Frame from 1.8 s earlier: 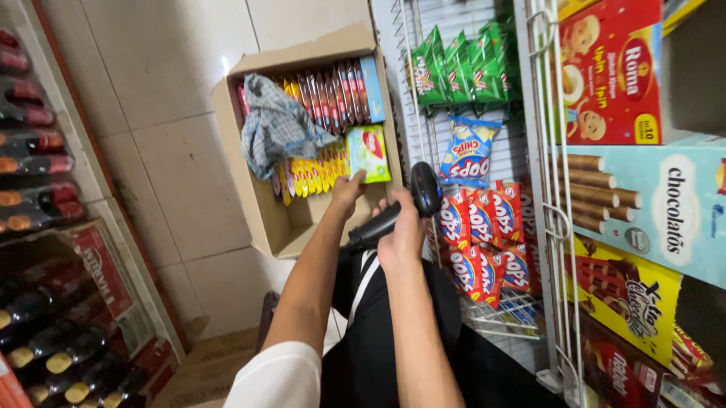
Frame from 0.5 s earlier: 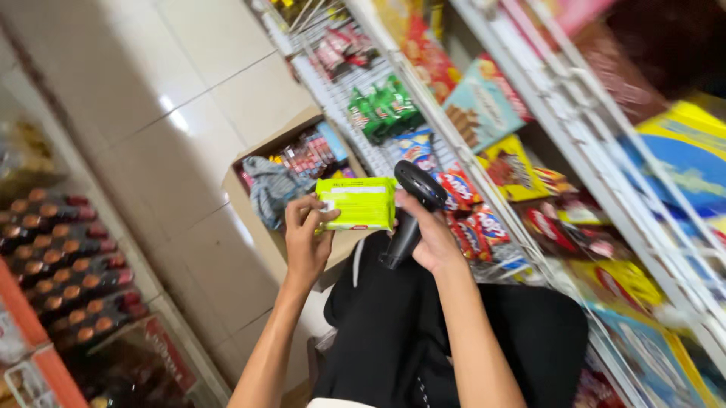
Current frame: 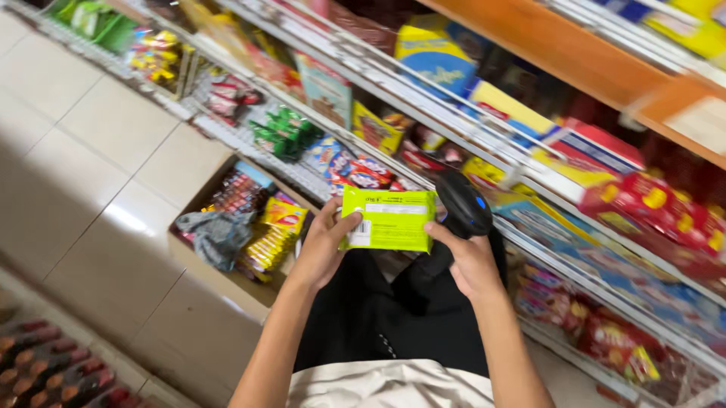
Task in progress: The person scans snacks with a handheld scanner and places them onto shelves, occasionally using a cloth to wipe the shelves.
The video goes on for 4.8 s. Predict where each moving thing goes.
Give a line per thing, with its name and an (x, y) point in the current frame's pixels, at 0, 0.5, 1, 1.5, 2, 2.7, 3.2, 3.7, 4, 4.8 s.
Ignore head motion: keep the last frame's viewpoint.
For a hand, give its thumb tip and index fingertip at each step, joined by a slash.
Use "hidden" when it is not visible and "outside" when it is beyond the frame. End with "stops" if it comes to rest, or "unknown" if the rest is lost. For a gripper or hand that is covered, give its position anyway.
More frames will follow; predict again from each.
black handheld barcode scanner: (458, 213) (462, 313) (493, 336) (499, 318) (572, 296) outside hidden hidden hidden hidden
green Nabati wafer pack: (388, 220) (461, 235) (488, 251) (493, 225) (511, 234) (647, 295) hidden hidden outside hidden
left hand: (359, 215)/(362, 201) (433, 233)/(431, 225) (462, 248)/(464, 238) (465, 224)/(466, 215) (509, 329)/(524, 303) (649, 319)/(640, 265) unknown
right hand: (433, 232)/(444, 199) (444, 332)/(457, 313) (473, 353)/(491, 325) (476, 339)/(494, 312) (498, 295)/(524, 265) (698, 363)/outside unknown

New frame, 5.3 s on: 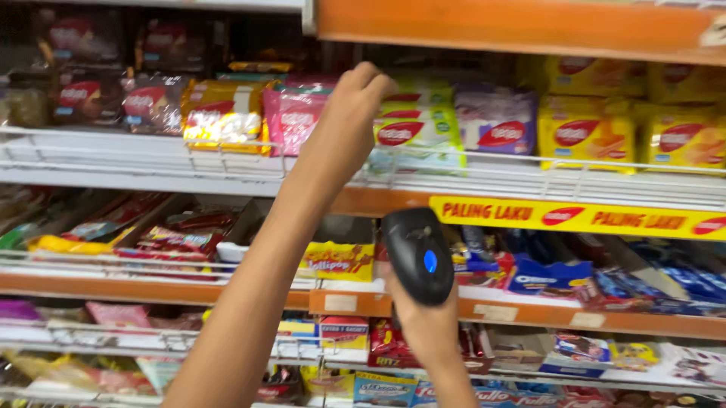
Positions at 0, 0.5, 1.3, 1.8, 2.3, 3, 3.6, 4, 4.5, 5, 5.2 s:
black handheld barcode scanner: (419, 256) outside outside outside outside outside outside outside (390, 407) (577, 329) (635, 295)
yellow Nabati wafer pack: outside outside outside outside outside outside outside outside outside (498, 257) (626, 151)
left hand: (369, 113)/(394, 87) outside outside outside outside outside outside/(223, 407) outside outside/(288, 393) (444, 274)/(445, 241) (536, 177)/(554, 144)
right hand: (385, 271)/(395, 252) outside outside outside outside outside outside outside outside/(364, 399) (515, 316)/(528, 316) (572, 284)/(589, 275)

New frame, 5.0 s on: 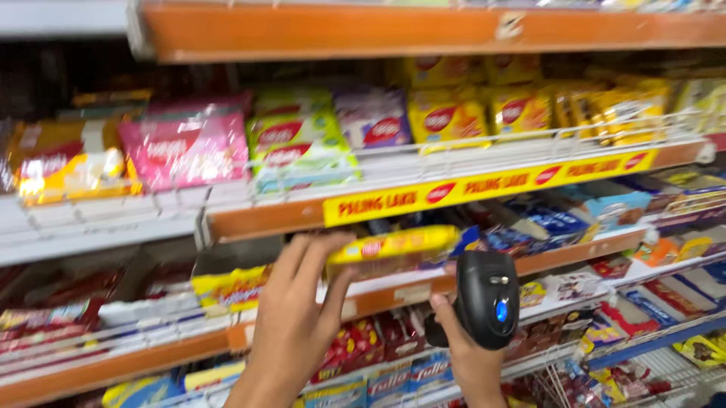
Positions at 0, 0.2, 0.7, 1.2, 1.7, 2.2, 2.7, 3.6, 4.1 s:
black handheld barcode scanner: (485, 299) (520, 256) (508, 234) (500, 228) (475, 259) outside outside outside outside
yellow Nabati wafer pack: (394, 246) (477, 125) (449, 135) (453, 134) (465, 138) stops
left hand: (353, 279)/(347, 244) (415, 164)/(422, 130) (427, 141)/(416, 120) (429, 154)/(424, 103) (440, 131)/(430, 98) outside outside outside outside
right hand: (434, 304)/(444, 300) (472, 259)/(484, 248) (472, 238)/(479, 225) (466, 234)/(471, 225) (444, 269)/(448, 263) outside outside outside outside

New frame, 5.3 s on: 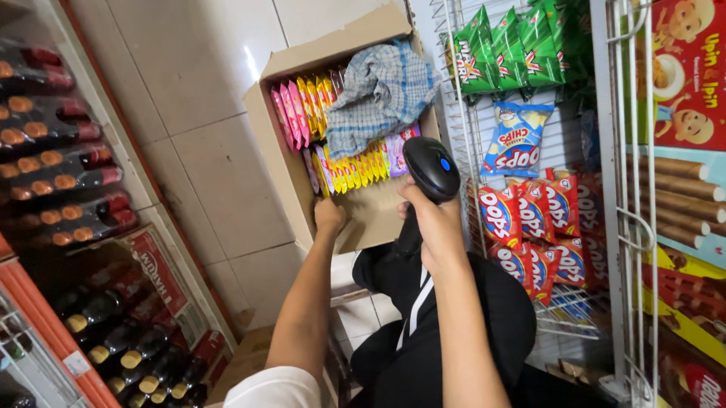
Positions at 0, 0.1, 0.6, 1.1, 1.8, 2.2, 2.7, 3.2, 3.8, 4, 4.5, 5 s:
black handheld barcode scanner: (428, 178) (427, 176) (429, 197) (576, 310) outside outside hidden hidden hidden hidden hidden hidden
yellow Nabati wafer pack: (322, 175) (322, 177) (355, 199) (462, 290) outside hidden hidden hidden hidden hidden hidden hidden
left hand: (340, 206)/(331, 202) (338, 209)/(332, 200) (351, 221)/(346, 210) (434, 322)/(420, 235) outside unknown
right hand: (403, 189)/(406, 182) (401, 188)/(407, 181) (406, 199)/(410, 192) (504, 306)/(524, 294) outside outside unknown

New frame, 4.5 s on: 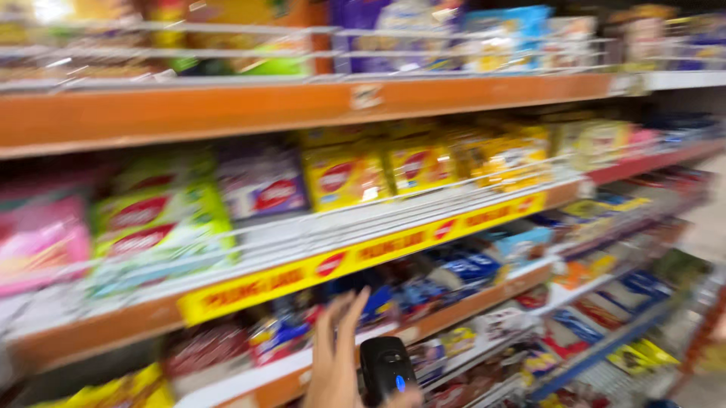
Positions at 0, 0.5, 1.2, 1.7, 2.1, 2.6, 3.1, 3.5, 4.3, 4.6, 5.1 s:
black handheld barcode scanner: (388, 371) outside outside outside outside outside outside outside outside outside outside
left hand: (404, 387)/(358, 305) outside outside outside outside outside outside outside outside outside outside
right hand: (368, 363)/(395, 328) outside outside outside outside outside outside outside outside outside outside

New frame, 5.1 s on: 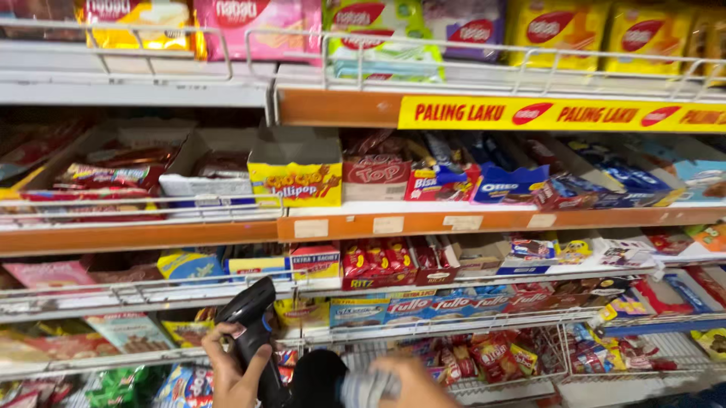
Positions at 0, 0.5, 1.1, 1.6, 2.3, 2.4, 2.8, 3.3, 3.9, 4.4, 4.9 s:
black handheld barcode scanner: (250, 320) (272, 238) (255, 217) (386, 90) (380, 86) (383, 81) (368, 67) (365, 65) (340, 102) stops
blue checkered cloth: (370, 389) (417, 132) (549, 88) (509, 115) (479, 129) (483, 129) (503, 119) (522, 111) (564, 120) (541, 123) (501, 129)
left hand: (266, 344)/(232, 323) (306, 265)/(234, 211) (299, 237)/(242, 182) (387, 128)/(363, 65) (392, 121)/(360, 70) (395, 119)/(361, 73) (386, 107)/(353, 75) (384, 101)/(354, 70) (364, 131)/(317, 80) (361, 133)/(312, 85) (360, 133)/(313, 86)
right hand: (372, 399)/(368, 367) (370, 118)/(400, 72) (566, 51)/(607, 11) (454, 91)/(451, 78) (451, 92)/(460, 82) (453, 97)/(454, 90) (489, 86)/(491, 85) (504, 82)/(509, 80) (499, 74)/(504, 88) (490, 47)/(512, 106) (443, 56)/(474, 110)

